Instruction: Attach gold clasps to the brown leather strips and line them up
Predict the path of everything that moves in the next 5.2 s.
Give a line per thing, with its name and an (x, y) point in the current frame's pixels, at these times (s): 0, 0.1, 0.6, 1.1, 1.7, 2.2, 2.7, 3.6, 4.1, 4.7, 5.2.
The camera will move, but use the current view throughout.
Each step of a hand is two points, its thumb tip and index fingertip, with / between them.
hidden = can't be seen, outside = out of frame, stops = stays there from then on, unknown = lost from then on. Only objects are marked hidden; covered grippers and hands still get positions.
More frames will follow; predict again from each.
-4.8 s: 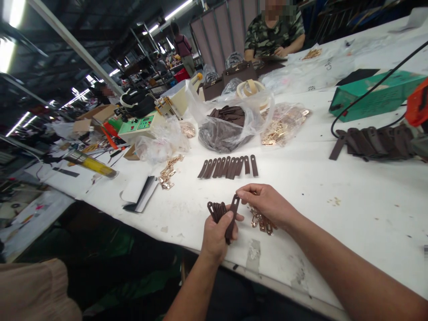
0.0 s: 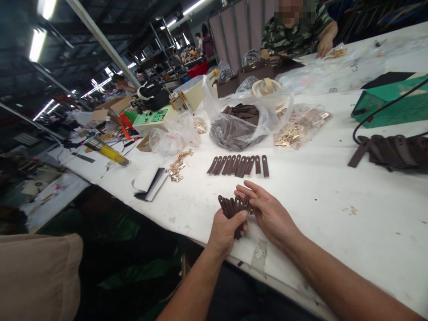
brown leather strip: (245, 206) (245, 205) (242, 203) (243, 204) (244, 209) (246, 210) (244, 209) (270, 166) stops
gold metal clasp: hidden hidden hidden hidden hidden hidden hidden hidden hidden (266, 200) (250, 211)
left hand: (246, 210)/(246, 213) (249, 212)/(246, 215) (246, 211)/(244, 214) (244, 211)/(246, 213) (246, 212)/(248, 216) (247, 213)/(248, 223) (249, 211)/(246, 216) (241, 210)/(245, 212) (242, 207)/(245, 221) (245, 209)/(246, 210) (247, 210)/(249, 211)
right hand: (249, 199)/(244, 182) (246, 202)/(242, 183) (250, 203)/(251, 206) (248, 200)/(248, 202) (247, 202)/(246, 203) (249, 204)/(252, 208) (248, 200)/(248, 205) (269, 155)/(267, 155) (265, 194)/(264, 192) (270, 198)/(272, 202) (254, 213)/(245, 199)

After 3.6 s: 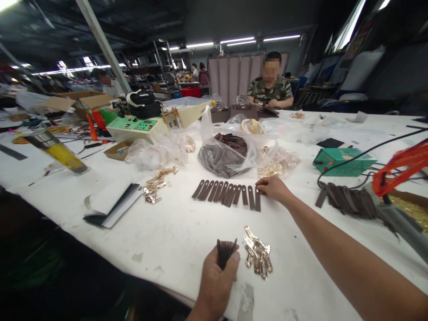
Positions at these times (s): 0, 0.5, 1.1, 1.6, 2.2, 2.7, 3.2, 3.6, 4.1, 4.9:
brown leather strip: hidden (237, 244) (240, 244) (242, 247) (240, 246) (242, 245) (244, 249) (245, 255) (246, 257) (242, 278)
gold metal clasp: hidden hidden (261, 239) (246, 252) (247, 249) (251, 248) (247, 248) (248, 252) (249, 254) (251, 261)
left hand: (238, 251)/(238, 252) (238, 247)/(239, 265) (241, 250)/(239, 249) (244, 252)/(242, 252) (245, 251)/(241, 245) (246, 253)/(240, 245) (247, 254)/(242, 250) (248, 258)/(244, 254) (249, 259)/(245, 256) (245, 255)/(246, 258)
right hand: (258, 188)/(256, 188) (259, 232)/(257, 229) (266, 238)/(267, 242) (251, 255)/(241, 237) (255, 255)/(243, 237) (255, 243)/(251, 243) (250, 244)/(248, 244) (252, 249)/(250, 251) (253, 253)/(255, 258) (255, 257)/(258, 262)

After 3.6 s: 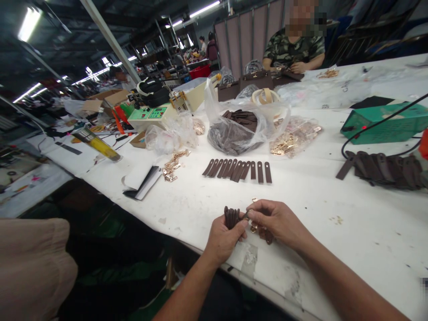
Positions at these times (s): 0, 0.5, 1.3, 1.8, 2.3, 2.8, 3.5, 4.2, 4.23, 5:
brown leather strip: (244, 218) (245, 220) (238, 234) (245, 230) (243, 233) (250, 245) (249, 245) (252, 233) stops
left hand: (247, 220)/(245, 218) (247, 222)/(246, 220) (243, 218)/(245, 221) (246, 223)/(248, 228) (248, 218)/(244, 219) (249, 217)/(246, 227) (247, 218)/(245, 228) (246, 218)/(245, 216) stops
right hand: (249, 213)/(248, 216) (249, 216)/(253, 220) (250, 219)/(254, 223) (250, 223)/(245, 220) (251, 217)/(249, 221) (256, 219)/(255, 226) (255, 220)/(256, 227) (253, 222)/(244, 212) stops

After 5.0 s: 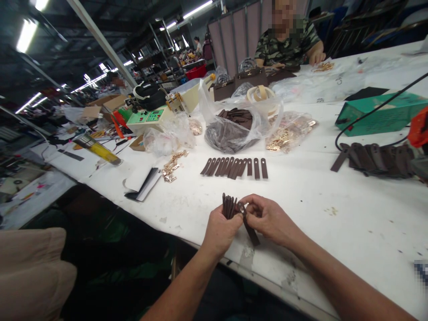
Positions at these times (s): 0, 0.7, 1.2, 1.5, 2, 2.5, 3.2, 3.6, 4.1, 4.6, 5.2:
bundle of brown leather strips: (229, 207) (227, 206) (226, 207) (234, 206) (231, 198) (228, 198) (231, 212) (236, 214) (234, 212) (227, 210) (227, 210)
brown leather strip: (250, 227) (252, 225) (250, 224) (257, 230) (273, 189) (269, 167) (272, 167) stops
gold metal clasp: hidden hidden hidden hidden hidden hidden hidden (262, 208) (258, 195) (246, 196) (249, 202)
left hand: (242, 213)/(241, 214) (242, 213)/(241, 213) (242, 212)/(238, 215) (248, 216)/(244, 217) (248, 202)/(244, 203) (246, 203)/(242, 204) (237, 204)/(242, 205) (246, 208)/(248, 220) (244, 214)/(243, 215) (241, 208)/(240, 206) (240, 210)/(242, 208)
right hand: (246, 218)/(239, 209) (250, 217)/(251, 221) (248, 216)/(251, 221) (249, 207)/(247, 209) (270, 170)/(269, 174) (266, 152)/(268, 155) (264, 208)/(265, 205) (266, 208)/(265, 207) (259, 195)/(259, 198) (250, 203)/(247, 196) (251, 201)/(251, 200)

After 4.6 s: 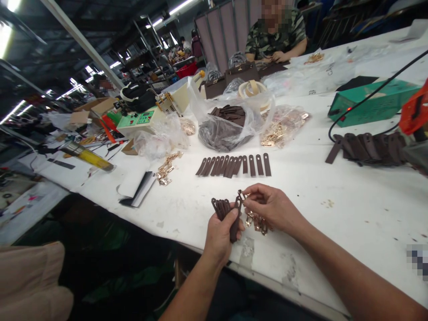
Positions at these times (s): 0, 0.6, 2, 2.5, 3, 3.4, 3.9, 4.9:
bundle of brown leather strips: (223, 211) (223, 211) (228, 212) (230, 212) (230, 219) (231, 217) (231, 212) (228, 209)
brown leather strip: (237, 211) (238, 213) (242, 212) (243, 212) (238, 229) (239, 222) (243, 227) (247, 227)
gold metal clasp: (242, 195) (245, 201) (245, 208) (246, 209) (241, 218) hidden hidden hidden
left hand: (237, 208)/(237, 206) (236, 210)/(238, 208) (245, 214)/(244, 215) (245, 214)/(245, 218) (238, 212)/(246, 223) (239, 211)/(244, 218) (243, 210)/(244, 217) (243, 211)/(242, 215)
right hand: (246, 203)/(243, 195) (247, 200)/(247, 199) (247, 208)/(252, 213) (245, 209)/(249, 212) (245, 216)/(249, 220) (244, 212)/(240, 210) (248, 207)/(247, 216) (247, 210)/(243, 210)

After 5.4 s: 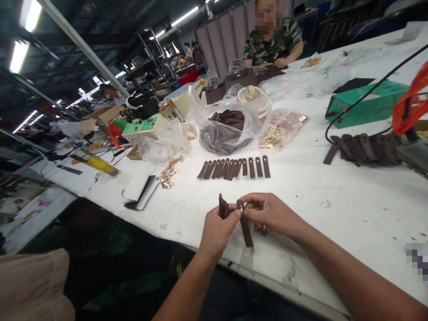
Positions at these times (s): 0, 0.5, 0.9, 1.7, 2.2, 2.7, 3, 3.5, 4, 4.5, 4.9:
bundle of brown leather strips: (223, 208) (226, 208) (225, 208) (227, 208) (223, 215) (217, 220) (226, 225) (230, 217) (231, 235) (232, 227) (230, 217)
brown leather strip: (245, 226) (246, 227) (245, 226) (250, 226) (273, 165) stops
left hand: (241, 211)/(241, 212) (244, 214)/(245, 210) (244, 214)/(244, 210) (245, 211)/(240, 206) (224, 197)/(234, 204) (213, 200)/(227, 211) (223, 203)/(237, 215) (236, 222)/(228, 198) (223, 213)/(241, 221) (228, 216)/(243, 224) (230, 214)/(236, 225)
right hand: (243, 213)/(238, 207) (244, 216)/(236, 203) (244, 216)/(236, 202) (247, 201)/(243, 200) (272, 152)/(270, 152) (253, 161)/(255, 157) (225, 208)/(222, 201) (232, 208)/(232, 206) (236, 210)/(234, 216) (236, 198)/(233, 206) (234, 200)/(234, 207)

